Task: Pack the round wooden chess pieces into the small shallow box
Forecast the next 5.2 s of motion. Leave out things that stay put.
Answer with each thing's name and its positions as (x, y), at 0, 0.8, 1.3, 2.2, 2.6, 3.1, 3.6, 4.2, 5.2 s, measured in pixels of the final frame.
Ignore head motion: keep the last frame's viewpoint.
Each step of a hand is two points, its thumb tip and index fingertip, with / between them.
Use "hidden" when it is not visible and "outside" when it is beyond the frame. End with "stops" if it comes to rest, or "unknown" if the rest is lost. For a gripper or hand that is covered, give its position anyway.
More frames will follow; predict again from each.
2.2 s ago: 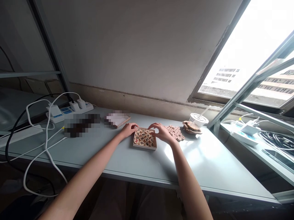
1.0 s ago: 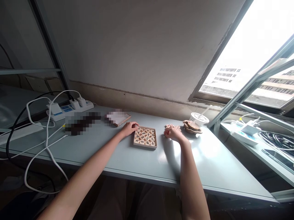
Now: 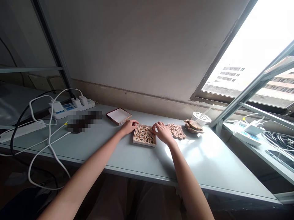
round wooden chess piece: (152, 130) (151, 129) (158, 125) hidden hidden hidden hidden hidden hidden
round wooden chess piece: (153, 134) (153, 134) (153, 134) (153, 134) (153, 132) (156, 127) (163, 129) hidden hidden
round wooden chess piece: (152, 137) (152, 137) (152, 137) (152, 137) (152, 137) (152, 137) (152, 137) (150, 133) (160, 130)
right hand: (153, 130)/(153, 128) (152, 129)/(152, 128) (157, 125)/(158, 123) (162, 126)/(161, 124) (153, 132)/(153, 130) (155, 127)/(156, 126) (161, 128)/(161, 127) (149, 133)/(149, 133) (160, 131)/(160, 130)

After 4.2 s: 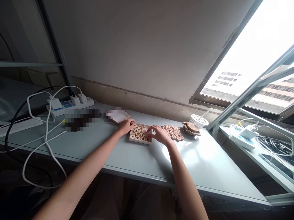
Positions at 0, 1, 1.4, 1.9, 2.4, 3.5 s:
round wooden chess piece: (149, 134) (159, 131) hidden hidden hidden hidden
round wooden chess piece: (148, 139) (148, 139) (148, 139) (151, 139) (162, 135) hidden
right hand: (148, 133)/(147, 133) (158, 132)/(159, 131) (159, 132)/(159, 130) (148, 141)/(147, 139) (160, 134)/(161, 134) (145, 130)/(143, 127)

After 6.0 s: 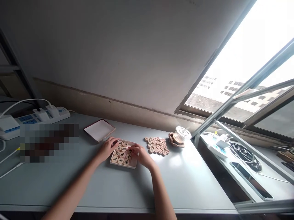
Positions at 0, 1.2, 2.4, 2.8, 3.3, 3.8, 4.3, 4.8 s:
round wooden chess piece: hidden hidden hidden (128, 158) (130, 155) (136, 150) (147, 149) hidden
left hand: (118, 142)/(121, 139) (116, 145)/(117, 146) (115, 145)/(116, 145) (115, 144)/(116, 143) (115, 144)/(116, 143) (116, 144)/(116, 144) (116, 144)/(118, 137) (115, 144)/(117, 137)
right hand: (132, 153)/(127, 148) (126, 159)/(124, 155) (135, 151)/(133, 148) (127, 161)/(126, 160) (129, 160)/(130, 156) (135, 151)/(135, 149) (148, 153)/(144, 149) (142, 148)/(140, 145)

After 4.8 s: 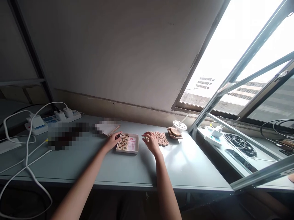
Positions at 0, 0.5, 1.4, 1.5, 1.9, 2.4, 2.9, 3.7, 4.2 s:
round wooden chess piece: (126, 140) (126, 140) (124, 140) (126, 140) (138, 135) hidden hidden hidden hidden
round wooden chess piece: (125, 144) (125, 144) (125, 144) (125, 144) (125, 144) (124, 140) (143, 140) hidden hidden
right hand: (144, 139)/(142, 137) (127, 138)/(126, 134) (126, 143)/(123, 140) (126, 143)/(124, 140) (138, 136)/(137, 134) (128, 144)/(126, 139) (141, 141)/(142, 139) (125, 149)/(123, 146) (124, 149)/(121, 146)

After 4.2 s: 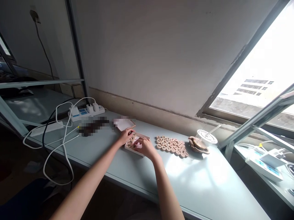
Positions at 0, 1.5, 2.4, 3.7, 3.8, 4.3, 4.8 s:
round wooden chess piece: (134, 136) (134, 136) (151, 136) hidden hidden hidden hidden
round wooden chess piece: (132, 139) (132, 139) (132, 139) (155, 139) hidden hidden hidden
round wooden chess piece: (130, 142) (130, 142) (130, 142) (130, 142) (130, 142) (139, 138) (155, 143)
right hand: (136, 148)/(134, 145) (141, 139)/(139, 135) (151, 134)/(152, 133) (152, 139)/(151, 136) (145, 140)/(143, 136) (137, 140)/(140, 137) (154, 144)/(154, 140)

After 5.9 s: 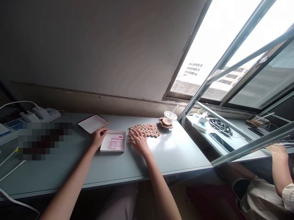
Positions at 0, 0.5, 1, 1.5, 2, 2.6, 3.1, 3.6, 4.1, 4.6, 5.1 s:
folded paper chessboard with red print: (115, 143) (113, 144) (125, 139) (147, 153) (148, 153) (148, 153) (148, 153) (148, 153) (148, 153) (148, 153) (147, 157)
right hand: (131, 140)/(129, 134) (119, 140)/(118, 137) (130, 137)/(130, 137) (157, 147)/(156, 143) (160, 156)/(157, 148) (160, 155)/(157, 149) (160, 155)/(157, 149) (160, 155)/(157, 149) (161, 154)/(157, 149) (160, 153)/(156, 149) (148, 155)/(146, 149)

